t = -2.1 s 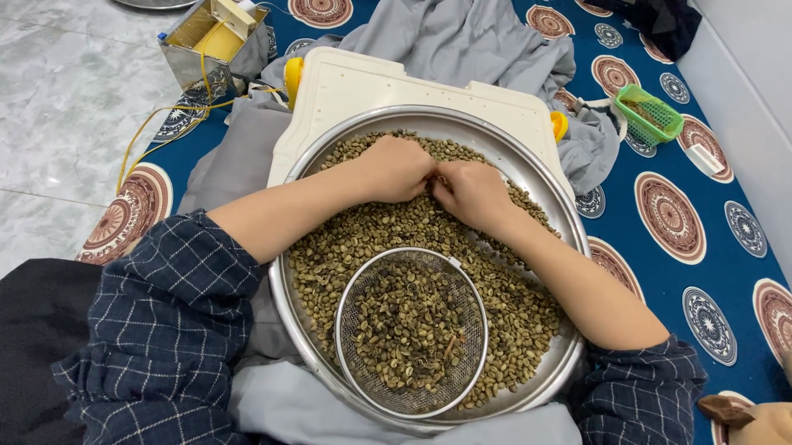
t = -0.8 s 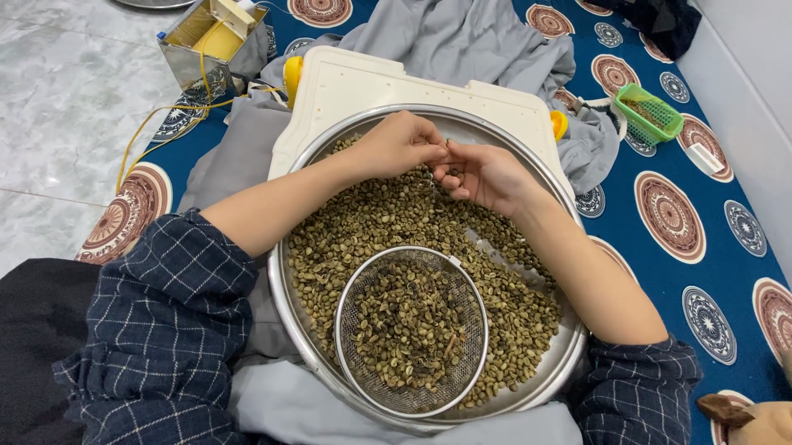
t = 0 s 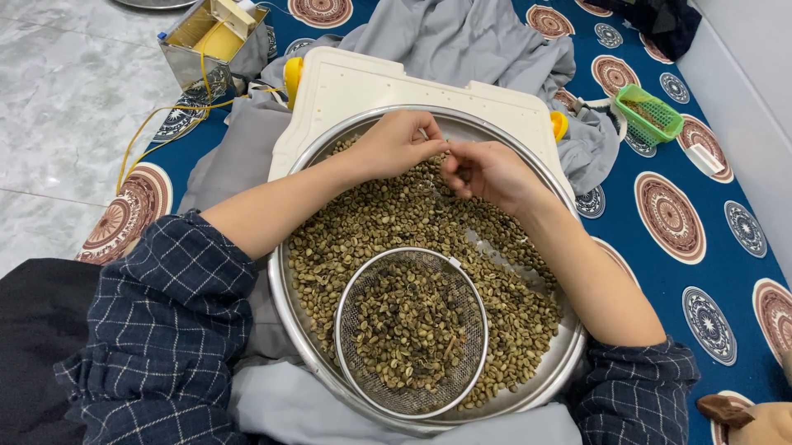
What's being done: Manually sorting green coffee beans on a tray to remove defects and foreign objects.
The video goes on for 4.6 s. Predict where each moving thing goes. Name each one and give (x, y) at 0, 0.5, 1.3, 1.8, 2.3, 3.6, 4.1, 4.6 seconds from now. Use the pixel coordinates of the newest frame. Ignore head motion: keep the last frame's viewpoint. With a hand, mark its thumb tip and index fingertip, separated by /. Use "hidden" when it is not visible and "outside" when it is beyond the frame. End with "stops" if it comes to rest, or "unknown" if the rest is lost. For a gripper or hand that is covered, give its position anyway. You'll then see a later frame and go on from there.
left hand: (439, 147)/(436, 149) (421, 180)/(418, 181) (423, 177)/(418, 177) (424, 179)/(423, 180) (427, 134)/(410, 139) (425, 159)/(411, 165) (417, 116)/(409, 126) (420, 160)/(421, 169)
right hand: (455, 142)/(446, 166) (442, 189)/(432, 180) (469, 144)/(462, 149) (460, 158)/(447, 161) (451, 171)/(443, 169) (463, 164)/(454, 164) (448, 180)/(436, 178) (444, 178)/(432, 170)

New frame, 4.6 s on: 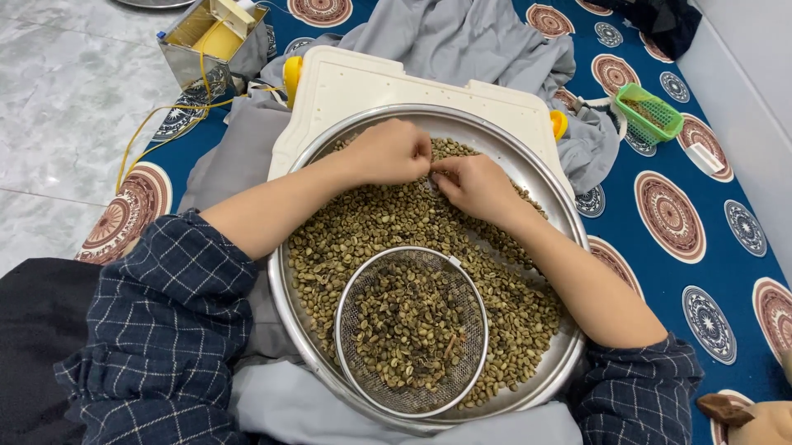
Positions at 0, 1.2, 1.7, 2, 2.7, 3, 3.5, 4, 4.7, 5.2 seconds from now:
left hand: (419, 159)/(420, 169) (417, 160)/(420, 159) (419, 177)/(416, 175) (419, 175)/(417, 176) (425, 170)/(411, 179) (421, 150)/(417, 146) (417, 170)/(420, 173) (425, 173)/(409, 176) (425, 138)/(425, 146) (416, 154)/(416, 159)
right hand: (443, 178)/(431, 170) (432, 175)/(434, 172) (477, 144)/(465, 139) (445, 181)/(438, 175) (467, 149)/(459, 155) (471, 155)/(456, 159) (446, 176)/(432, 166) (442, 170)/(440, 168) (480, 142)/(469, 144) (451, 178)/(443, 173)

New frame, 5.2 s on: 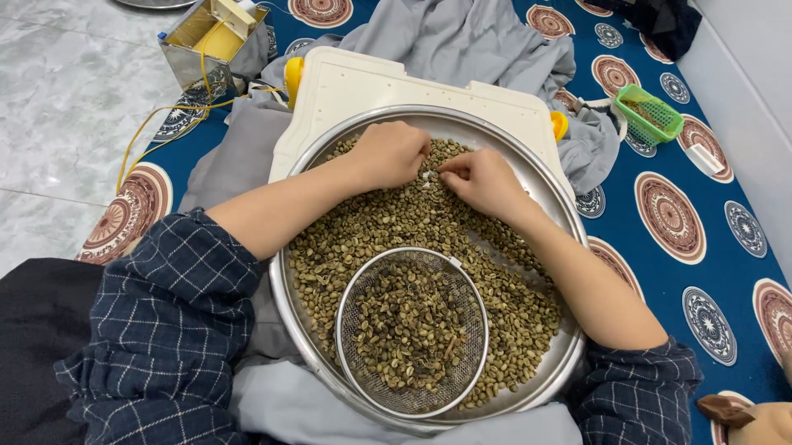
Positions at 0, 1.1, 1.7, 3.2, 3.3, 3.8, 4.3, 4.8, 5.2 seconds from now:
left hand: (416, 154)/(416, 160) (424, 141)/(421, 143) (415, 116)/(418, 125) (423, 171)/(416, 177) (428, 166)/(420, 168) (419, 142)/(422, 154) (414, 158)/(416, 160) stops
right hand: (451, 179)/(443, 173) (468, 154)/(457, 153) (454, 168)/(449, 164) (438, 182)/(444, 178) (437, 181)/(438, 176) (460, 144)/(452, 146) (437, 167)/(436, 163) (439, 169)/(442, 172) (474, 146)/(465, 142)

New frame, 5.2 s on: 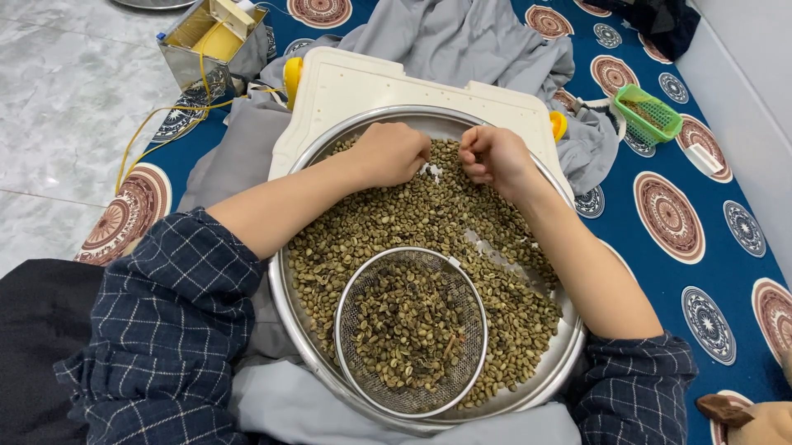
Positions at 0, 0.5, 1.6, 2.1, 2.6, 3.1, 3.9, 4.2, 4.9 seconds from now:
left hand: (418, 159)/(420, 160) (423, 166)/(423, 168) (416, 148)/(413, 151) (406, 153)/(397, 156) (421, 121)/(419, 134) (427, 164)/(420, 173) (434, 165)/(424, 172) (428, 157)/(423, 163) (426, 160)/(417, 151)
right hand: (474, 146)/(465, 142) (453, 167)/(438, 163) (434, 163)/(429, 160) (464, 137)/(465, 142) (444, 168)/(433, 160) (449, 156)/(442, 155) (461, 169)/(459, 164) (454, 171)/(455, 168) (481, 145)/(463, 142)

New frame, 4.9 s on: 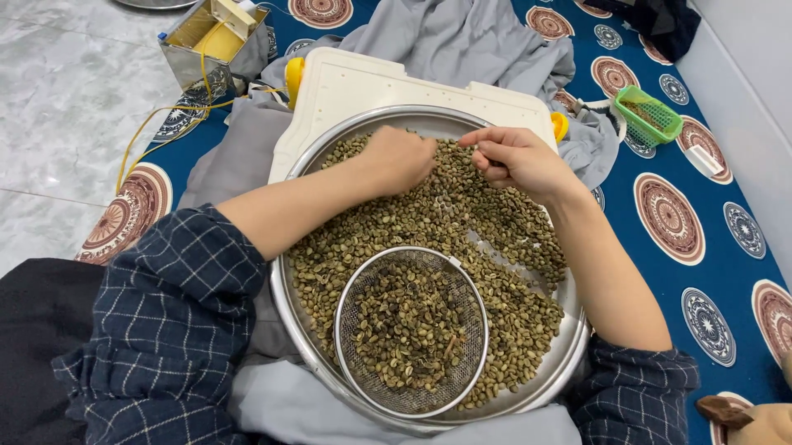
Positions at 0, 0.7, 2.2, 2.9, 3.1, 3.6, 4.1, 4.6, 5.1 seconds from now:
left hand: (427, 159)/(418, 150) (428, 184)/(427, 182) (428, 183)/(429, 186) (432, 175)/(421, 177) (441, 142)/(436, 153) (425, 177)/(430, 185) (425, 187)/(419, 188) (433, 142)/(433, 153) (426, 206)/(427, 209)
right hand: (481, 144)/(464, 140) (452, 195)/(445, 190) (449, 195)/(440, 186) (439, 188)/(441, 183) (458, 159)/(447, 166) (478, 151)/(467, 147) (446, 195)/(448, 192) (471, 146)/(472, 155) (455, 205)/(448, 203)

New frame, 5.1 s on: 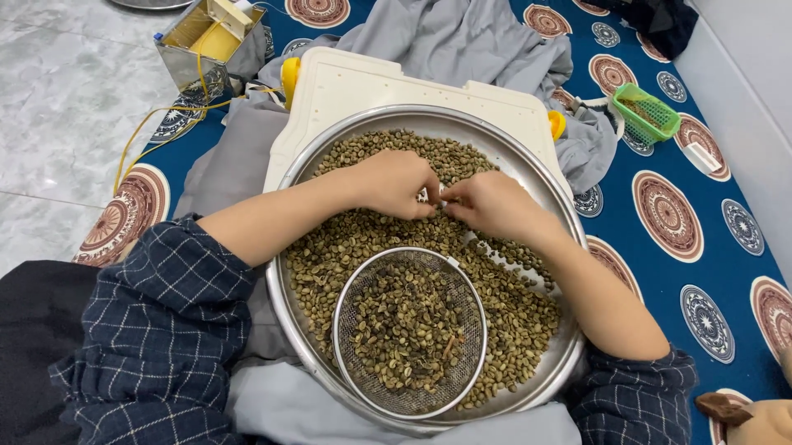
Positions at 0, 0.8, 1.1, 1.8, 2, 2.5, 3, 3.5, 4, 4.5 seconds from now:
left hand: (424, 206)/(425, 208) (418, 168)/(421, 167) (426, 199)/(426, 197) (423, 191)/(418, 199) (430, 180)/(421, 186) (424, 153)/(419, 171) (418, 187)/(423, 193) (423, 194)/(424, 193) (430, 194)/(426, 197) (434, 156)/(433, 156)
right hand: (453, 204)/(446, 202) (478, 153)/(471, 157) (454, 189)/(448, 194) (435, 202)/(443, 197) (442, 191)/(443, 192) (464, 172)/(449, 182) (438, 212)/(430, 203) (464, 161)/(451, 169) (488, 137)/(490, 153) (465, 191)/(474, 194)

